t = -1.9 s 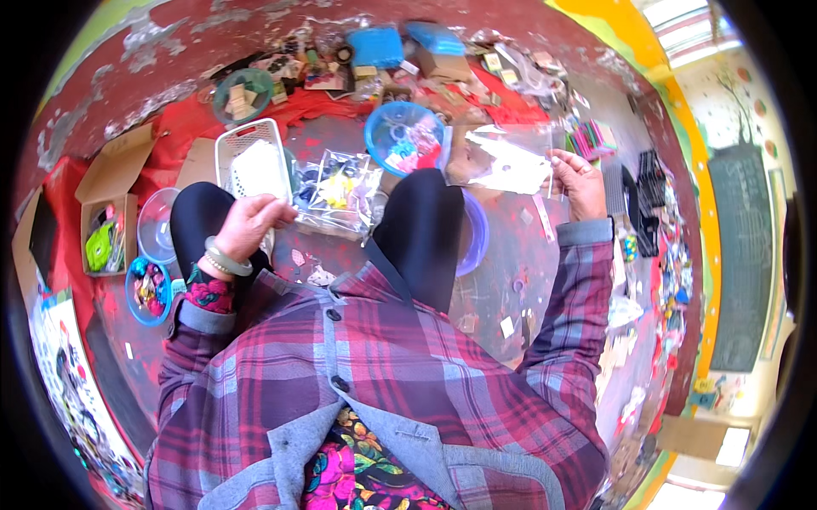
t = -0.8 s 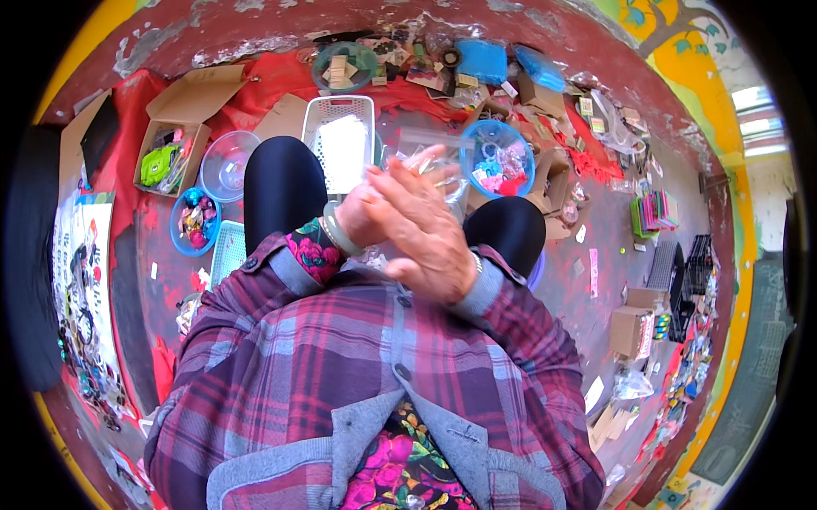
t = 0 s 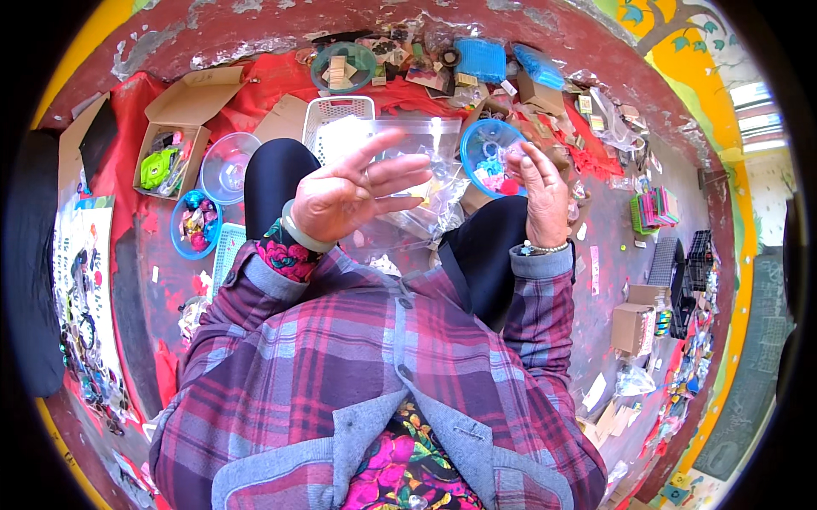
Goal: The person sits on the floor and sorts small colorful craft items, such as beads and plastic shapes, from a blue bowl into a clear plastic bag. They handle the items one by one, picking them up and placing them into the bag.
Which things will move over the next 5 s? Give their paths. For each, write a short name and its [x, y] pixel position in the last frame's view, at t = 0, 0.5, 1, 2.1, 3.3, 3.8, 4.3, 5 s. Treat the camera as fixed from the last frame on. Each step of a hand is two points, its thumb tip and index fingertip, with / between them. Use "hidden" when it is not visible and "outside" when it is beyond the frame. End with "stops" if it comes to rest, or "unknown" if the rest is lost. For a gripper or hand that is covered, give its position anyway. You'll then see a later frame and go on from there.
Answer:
clear plastic bag: [415, 172] [418, 193] [421, 209] [411, 212] [409, 178] stops
lilac ruffled scrunchie: [516, 154] [516, 154] [516, 154] [516, 154] [513, 152] [511, 155] [525, 130] [417, 162]
left hand: [363, 190]/[402, 129] [398, 203]/[419, 177] [415, 205]/[414, 193] [401, 218]/[403, 211] [389, 169]/[389, 165] [389, 171]/[390, 166] [387, 170]/[389, 164] [395, 177]/[397, 157]
right hand: [524, 161]/[522, 143] [452, 185]/[442, 181] [439, 200]/[433, 194] [426, 206]/[428, 196] [519, 154]/[519, 139] [520, 157]/[520, 152] [549, 118]/[543, 116] [426, 168]/[419, 156]

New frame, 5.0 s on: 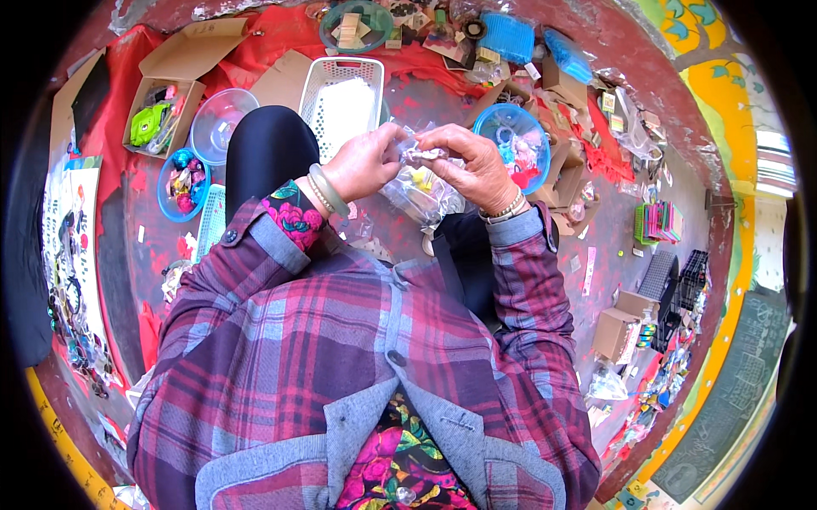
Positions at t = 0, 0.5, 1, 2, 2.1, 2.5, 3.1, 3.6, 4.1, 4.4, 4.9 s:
clear plastic bag: [411, 163] [414, 175] [417, 167] [416, 164] [419, 154] [427, 140] [426, 138] [414, 138] [415, 139] [396, 125] [414, 123]
lilac ruffled scrunchie: [424, 152] [429, 149] [423, 164] [416, 169] [418, 164] [416, 165] [432, 161] [434, 145] [434, 139] [418, 113] [440, 106]
left hand: [397, 162]/[401, 138] [405, 167]/[410, 139] [399, 164]/[409, 140] [397, 141]/[410, 124] [392, 130]/[403, 113] [376, 102]/[397, 102] [401, 151]/[411, 136] [393, 115]/[402, 91] [390, 111]/[408, 108] [383, 99]/[395, 98] [396, 106]/[406, 106]
right hand: [434, 160]/[427, 146] [443, 149]/[435, 139] [437, 166]/[437, 153] [446, 151]/[464, 106] [445, 169]/[450, 116] [455, 134]/[441, 129] [441, 142]/[440, 112] [425, 159]/[429, 135] [429, 154]/[440, 132] [524, 136]/[521, 125] [524, 152]/[527, 144]

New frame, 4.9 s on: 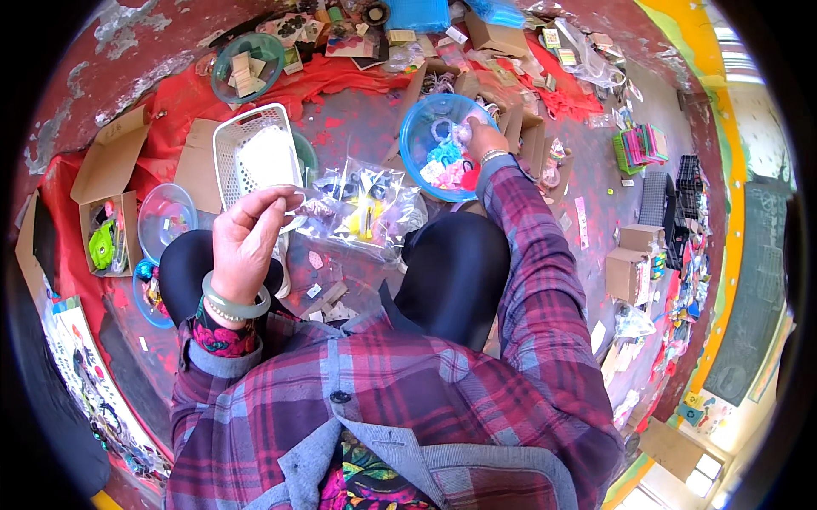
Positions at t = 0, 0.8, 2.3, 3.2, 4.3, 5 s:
clear plastic bag: [306, 210] [312, 217] [315, 222] [326, 230] [338, 234] [334, 234]
lilac ruffled scrunchie: [310, 207] [317, 215] [319, 222] [320, 242] [337, 254] [333, 249]
pink hair tie with bow: [467, 130] [485, 124] [495, 122] [335, 201] [342, 231] [339, 230]
left hand: [277, 202]/[291, 192] [286, 208]/[300, 197] [295, 209]/[309, 199] [312, 210]/[323, 208] [330, 216]/[338, 208] [330, 214]/[338, 206]
right hand: [470, 136]/[471, 125] [497, 127]/[491, 120] [525, 126]/[503, 110] [335, 214]/[327, 189] [359, 225]/[352, 224] [355, 223]/[350, 219]

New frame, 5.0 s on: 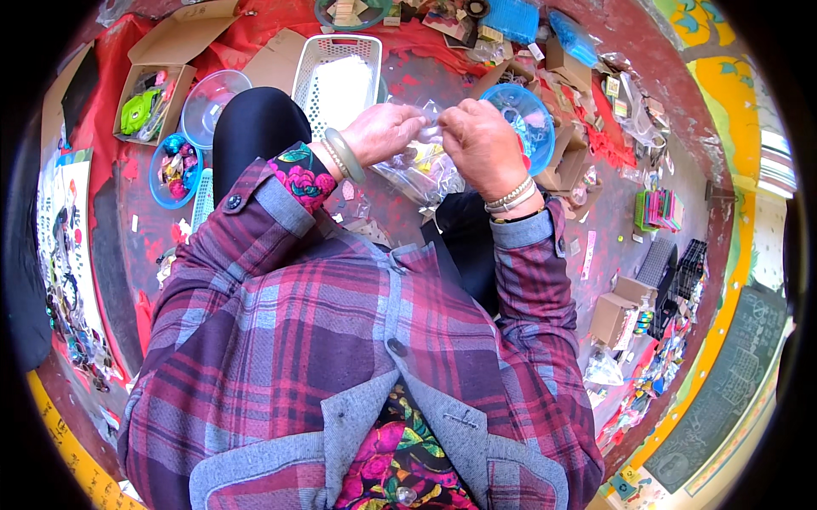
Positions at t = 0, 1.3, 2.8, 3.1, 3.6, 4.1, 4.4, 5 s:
clear plastic bag: [419, 138] [424, 141] [448, 145] [446, 143] [446, 136] [447, 163] [449, 165] [450, 99]
lilac ruffled scrunchie: [406, 156] [414, 154] [426, 158] [424, 160] [428, 138] [427, 182] [421, 185] [430, 117]
pink hair tie with bow: [433, 130] [437, 136] [466, 136] [463, 134] [463, 126] [466, 161] [468, 167] [464, 89]
left hand: [421, 121]/[424, 123] [430, 117]/[441, 123] [412, 153]/[416, 143] [410, 153]/[419, 145] [424, 141]/[416, 147] [419, 160]/[435, 152] [415, 164]/[436, 155] [418, 125]/[425, 106]
right hand: [449, 130]/[446, 124] [443, 136]/[451, 130] [492, 128]/[487, 119] [490, 129]/[483, 120] [487, 127]/[480, 118] [483, 146]/[470, 141] [474, 149]/[468, 147] [497, 116]/[501, 111]

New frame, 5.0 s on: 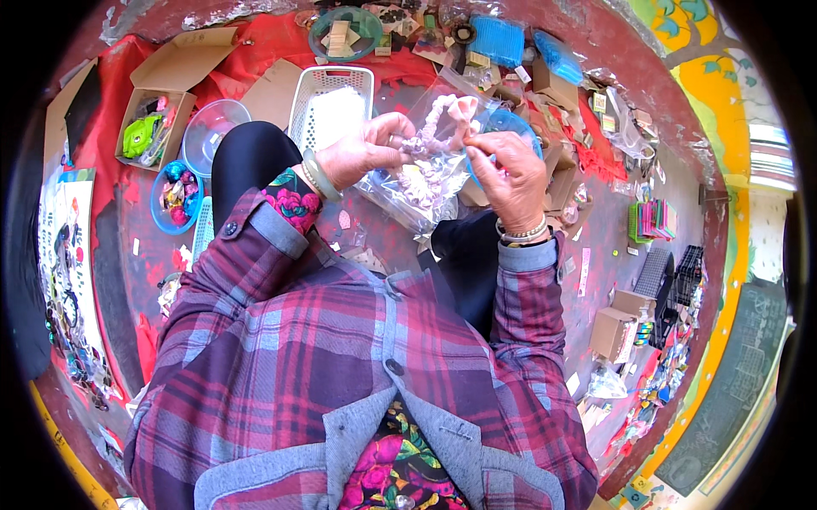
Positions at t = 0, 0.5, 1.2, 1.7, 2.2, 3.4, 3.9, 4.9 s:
clear plastic bag: [437, 130] [450, 127] [440, 138] [430, 157] [430, 162] [419, 164] [420, 149] [412, 163]
lilac ruffled scrunchie: [419, 148] [437, 159] [433, 175] [421, 183] [423, 194] [415, 200] [401, 176] [405, 196]
pink hair tie with bow: [449, 120] [455, 115] [453, 129] [441, 140] [434, 160] [427, 157] [429, 147] [419, 163]
left hand: [408, 156]/[414, 138] [414, 148]/[422, 135] [421, 151]/[427, 134] [416, 142]/[427, 134] [411, 129]/[423, 138] [403, 117]/[419, 130] [415, 146]/[420, 139] [397, 130]/[409, 136]
right hand: [480, 144]/[484, 139] [451, 146]/[448, 138] [449, 149]/[447, 139] [453, 137]/[445, 134] [451, 139]/[445, 143] [449, 137]/[445, 134] [456, 130]/[449, 129] [458, 128]/[442, 139]

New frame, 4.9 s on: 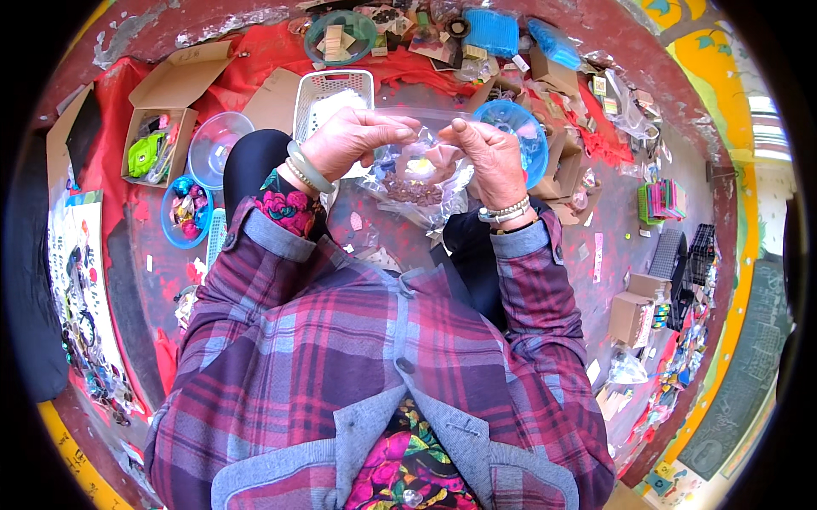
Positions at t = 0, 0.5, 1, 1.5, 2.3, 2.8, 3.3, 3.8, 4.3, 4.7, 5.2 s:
lilac ruffled scrunchie: [414, 193] [419, 202] [413, 181] hidden hidden [404, 176] [406, 171] [411, 173] [404, 172] [407, 172] [411, 174]
thin adhesive backing strip: hidden hidden hidden hidden [439, 136] [496, 141] [566, 264] [523, 345] hidden hidden hidden
left hand: [401, 128]/[413, 133] [390, 118]/[407, 125] [388, 116]/[408, 118] [416, 139]/[433, 132] [408, 143]/[423, 138] [403, 135]/[420, 137] [392, 125]/[410, 125] stops
right hand: [461, 122]/[446, 134] [456, 113]/[447, 129] [466, 104]/[472, 95] [423, 136]/[424, 126] [455, 131]/[459, 131] [539, 144]/[535, 141] [588, 274]/[585, 273] [532, 335]/[532, 336] [534, 329]/[535, 328] [528, 336]/[531, 340] [577, 292]/[577, 286]

